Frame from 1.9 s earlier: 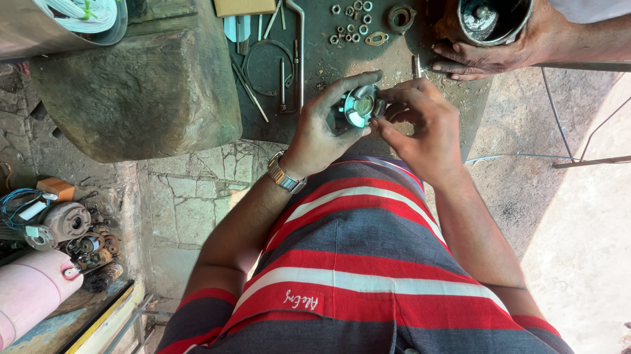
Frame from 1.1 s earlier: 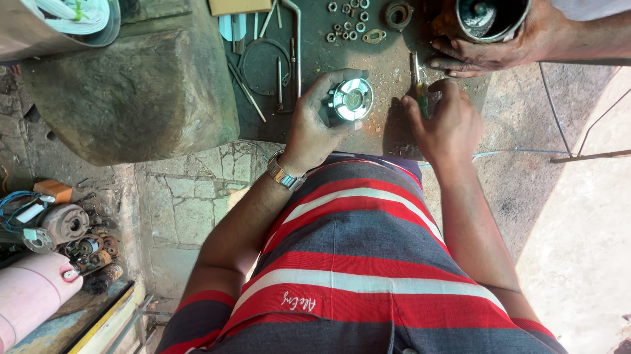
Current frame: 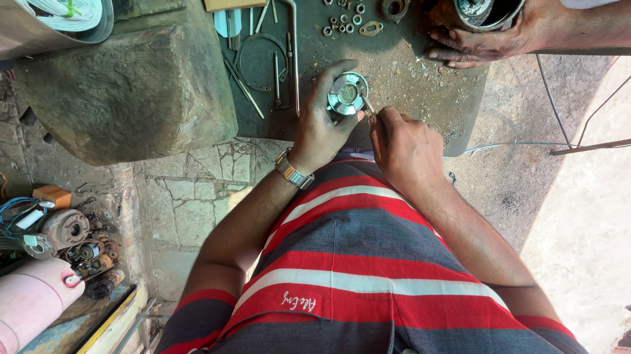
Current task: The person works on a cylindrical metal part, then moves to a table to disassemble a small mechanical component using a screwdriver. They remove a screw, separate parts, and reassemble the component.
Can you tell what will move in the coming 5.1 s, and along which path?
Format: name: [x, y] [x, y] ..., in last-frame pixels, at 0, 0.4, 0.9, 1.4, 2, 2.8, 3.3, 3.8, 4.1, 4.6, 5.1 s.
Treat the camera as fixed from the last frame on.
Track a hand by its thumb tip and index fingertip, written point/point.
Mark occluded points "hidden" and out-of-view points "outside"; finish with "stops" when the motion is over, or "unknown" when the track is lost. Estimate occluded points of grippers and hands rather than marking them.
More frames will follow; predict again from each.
round metal bearing base: [347, 94] [350, 100] [352, 102] [347, 94] [348, 95] [345, 94] [347, 93] [351, 99] [349, 101] [354, 107] [345, 99]
green-handled screwdriver: [372, 111] [370, 107] [369, 104] [368, 105] [370, 105] [367, 102] [381, 129] [371, 98] [369, 98] [373, 101] [370, 112]
left hand: [362, 114]/[352, 70] [360, 114]/[357, 76] [359, 114]/[356, 76] [361, 108]/[354, 69] [360, 109]/[353, 70] [360, 107]/[352, 69] [356, 107]/[352, 69] [360, 110]/[358, 73] [360, 114]/[358, 76] [364, 128]/[370, 83] [362, 117]/[357, 75]
right hand: [372, 123]/[383, 124] [371, 119]/[383, 126] [369, 120]/[379, 123] [368, 119]/[378, 121] [370, 122]/[378, 123] [368, 116]/[376, 124] [373, 106]/[374, 120] [370, 108]/[379, 119] [370, 108]/[375, 116] [376, 112]/[381, 114] [373, 121]/[379, 123]

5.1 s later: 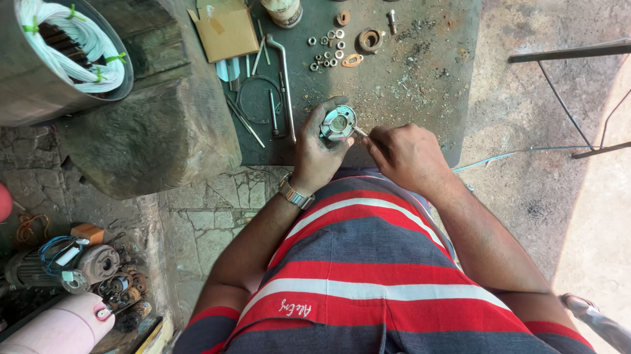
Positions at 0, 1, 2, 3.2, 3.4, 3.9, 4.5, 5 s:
round metal bearing base: [338, 124] [395, 194] [357, 135] [355, 141] [358, 140] [361, 138] [364, 125] [358, 126]
green-handled screwdriver: [362, 134] [408, 90] [350, 91] stops
small metal bearing pads: hidden hidden [392, 129] [399, 150] [387, 137] [381, 133] hidden hidden
left hand: [356, 139]/[346, 101] [403, 222]/[419, 153] [367, 154]/[365, 102] [372, 161]/[365, 110] [369, 159]/[369, 110] [370, 155]/[370, 107] [377, 154]/[362, 95] [350, 114]/[365, 114]
right hand: [366, 141]/[372, 143] [409, 112]/[412, 104] [388, 139]/[385, 125] [407, 142]/[402, 139] [395, 134]/[391, 130] [384, 131]/[391, 116] [383, 123]/[379, 105] [369, 142]/[370, 105]

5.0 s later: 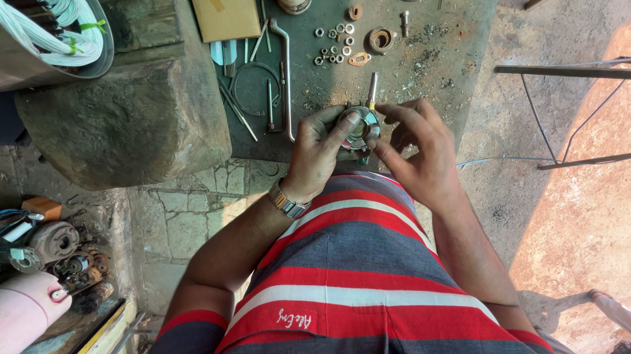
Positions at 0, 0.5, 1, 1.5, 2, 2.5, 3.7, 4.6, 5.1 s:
round metal bearing base: [358, 129] [349, 123] [340, 126] [338, 127] [335, 126] [332, 121] [339, 126] [337, 125] [345, 133]
green-handled screwdriver: [371, 108] [371, 108] [371, 108] [371, 108] [373, 124] [362, 183] [398, 173] [402, 171] [430, 164]
small metal bearing pads: hidden [376, 136] [395, 129] [395, 122] hidden hidden hidden hidden hidden
left hand: [352, 116]/[366, 117] [350, 119]/[353, 115] [334, 120]/[335, 112] [333, 121]/[337, 111] [328, 119]/[341, 111] [325, 117]/[337, 108] [334, 116]/[346, 111] [329, 118]/[341, 112] [335, 120]/[350, 117]
right hand: [369, 147]/[375, 109] [375, 148]/[379, 124] [416, 130]/[392, 106] [389, 124]/[390, 121] [370, 129]/[378, 98] [365, 175]/[358, 137] [376, 173]/[366, 132] [371, 173]/[360, 132] [396, 167]/[373, 136]

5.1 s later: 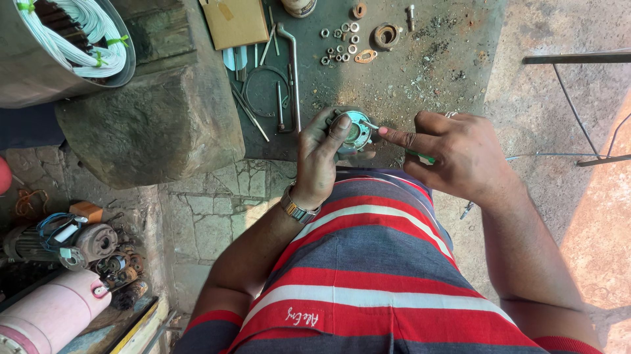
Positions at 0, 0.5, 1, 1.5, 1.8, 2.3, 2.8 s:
round metal bearing base: [353, 131] [357, 134] [355, 138] [351, 136] [345, 127] [342, 129] [338, 127]
green-handled screwdriver: [406, 147] [408, 147] [412, 149] [410, 157] [390, 158] [378, 157] [377, 164]
left hand: [342, 118]/[359, 115] [345, 120]/[364, 118] [348, 126]/[365, 123] [340, 123]/[357, 118] [333, 118]/[349, 111] [330, 122]/[344, 111] [325, 122]/[340, 112]
right hand: [407, 163]/[382, 132] [409, 163]/[382, 133] [411, 166]/[384, 140] [416, 174]/[392, 145] [389, 177]/[373, 133] [376, 178]/[366, 131] [374, 180]/[362, 138]

